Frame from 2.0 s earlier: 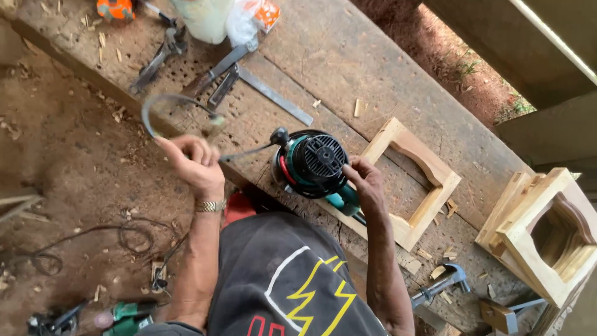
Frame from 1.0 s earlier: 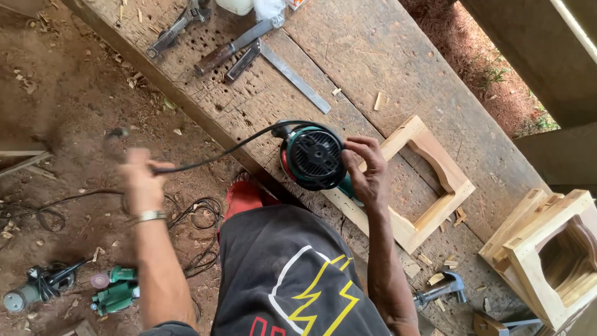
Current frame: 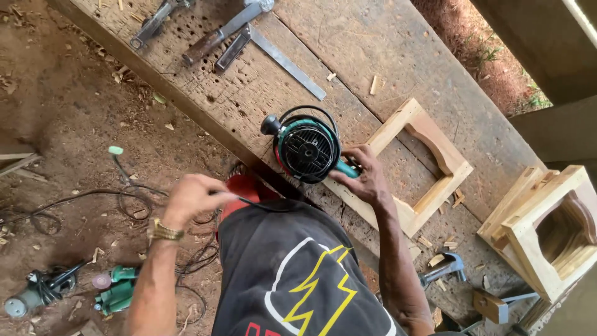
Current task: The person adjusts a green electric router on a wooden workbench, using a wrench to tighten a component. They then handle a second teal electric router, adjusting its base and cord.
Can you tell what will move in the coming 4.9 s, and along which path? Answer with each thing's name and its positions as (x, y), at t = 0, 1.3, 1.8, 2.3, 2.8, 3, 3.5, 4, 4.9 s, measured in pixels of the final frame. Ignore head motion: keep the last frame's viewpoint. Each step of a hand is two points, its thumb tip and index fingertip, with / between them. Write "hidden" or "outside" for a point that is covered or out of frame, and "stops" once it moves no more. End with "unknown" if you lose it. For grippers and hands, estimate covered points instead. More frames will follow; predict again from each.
left hand: (236, 198)/(231, 196) (238, 167)/(224, 153) (281, 205)/(278, 206) (268, 130)/(255, 101) (292, 130)/(299, 122) (316, 233)/(319, 211) (205, 150)/(187, 124) (266, 118)/(275, 113) (209, 146)/(200, 146)

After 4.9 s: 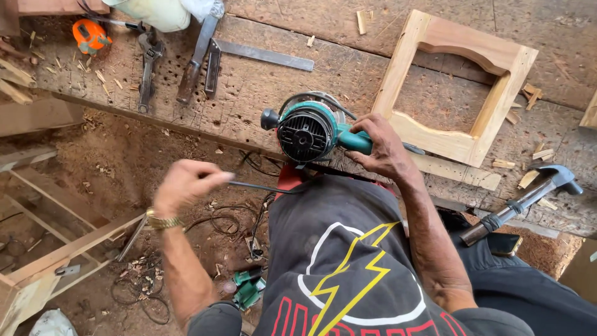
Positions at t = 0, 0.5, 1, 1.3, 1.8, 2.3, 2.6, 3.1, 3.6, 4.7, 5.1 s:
left hand: (224, 182)/(220, 184) (248, 102)/(261, 119) (283, 114)/(277, 114) (285, 115)/(284, 117) (276, 87)/(272, 108) (270, 161)/(258, 165) (285, 102)/(271, 131) (279, 102)/(272, 126) (278, 103)/(271, 126) (276, 108)/(272, 123) (272, 124)/(303, 167)
right hand: (349, 156)/(354, 131) (344, 123)/(343, 118) (337, 119)/(340, 109) (327, 107)/(326, 103) (318, 105)/(328, 107) (373, 165)/(377, 160) (350, 115)/(368, 139) (340, 117)/(344, 126) (338, 113)/(348, 132) (341, 123)/(351, 134) (342, 123)/(354, 133)

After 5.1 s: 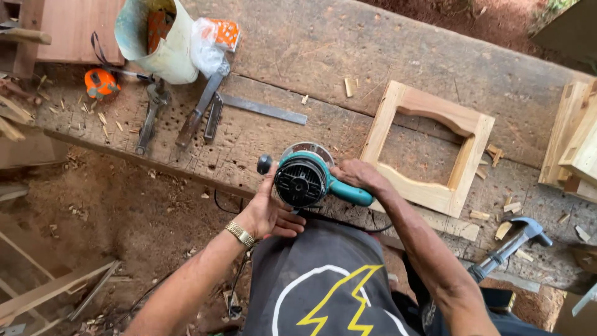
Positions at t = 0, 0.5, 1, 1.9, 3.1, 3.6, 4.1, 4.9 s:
teal electric router with black cord: (304, 178) (306, 190) (304, 214) (331, 241) (335, 239) (334, 228) (331, 230) (335, 242)
left hand: (269, 166)/(296, 208) (288, 181)/(311, 186) (283, 223)/(300, 216) (346, 294)/(340, 236) (288, 215)/(291, 191) (288, 208)/(287, 208) (285, 217)/(288, 204) (304, 222)/(299, 192)
right hand: (333, 170)/(344, 180) (333, 176)/(342, 184) (328, 180)/(331, 166) (361, 216)/(349, 177) (362, 210)/(358, 181) (363, 207)/(352, 177) (355, 201)/(353, 180) (357, 214)/(359, 188)

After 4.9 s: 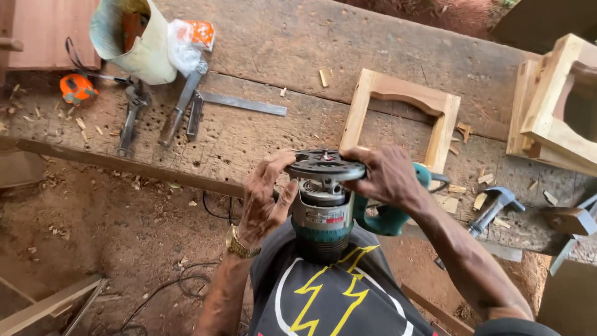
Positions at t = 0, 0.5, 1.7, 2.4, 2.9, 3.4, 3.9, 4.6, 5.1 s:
teal electric router with black cord: (324, 203) (320, 204) (323, 200) (320, 202) (320, 200) (322, 201) (321, 202) (320, 216) (335, 213)
left hand: (294, 180)/(287, 156) (275, 203)/(267, 176) (318, 245)/(324, 211) (311, 248)/(325, 211) (325, 244)/(320, 207) (312, 241)/(324, 210) (318, 242)/(317, 203) (305, 259)/(316, 212) (290, 235)/(273, 183)
right hand: (343, 178)/(342, 155) (341, 184)/(345, 157) (330, 188)/(361, 167) (338, 186)/(355, 158) (337, 184)/(357, 159) (340, 185)/(357, 163) (343, 185)/(358, 160) (353, 194)/(354, 157) (363, 197)/(358, 162)

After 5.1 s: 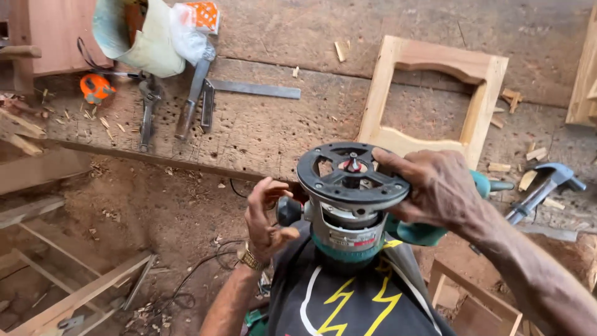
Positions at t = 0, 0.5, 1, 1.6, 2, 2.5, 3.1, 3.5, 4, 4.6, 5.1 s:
teal electric router with black cord: (349, 213) (339, 198) (342, 231) (336, 228) (333, 228) (333, 220) (356, 198) (377, 174) (397, 171) (391, 159) (342, 135)
left hand: (302, 237)/(282, 180) (297, 241)/(308, 199) (317, 257)/(325, 210) (329, 277)/(334, 216) (326, 275)/(335, 219) (325, 267)/(335, 220) (349, 228)/(345, 200) (375, 195)/(362, 177) (402, 188)/(377, 173) (412, 181)/(374, 163) (352, 147)/(326, 144)
right hand: (379, 195)/(372, 155) (373, 174)/(374, 142) (382, 257)/(370, 170) (361, 248)/(366, 167) (359, 251)/(363, 170) (358, 242)/(369, 164) (378, 204)/(400, 165) (411, 155)/(426, 158) (426, 150)/(431, 155) (416, 140)/(419, 139) (364, 117)/(375, 119)

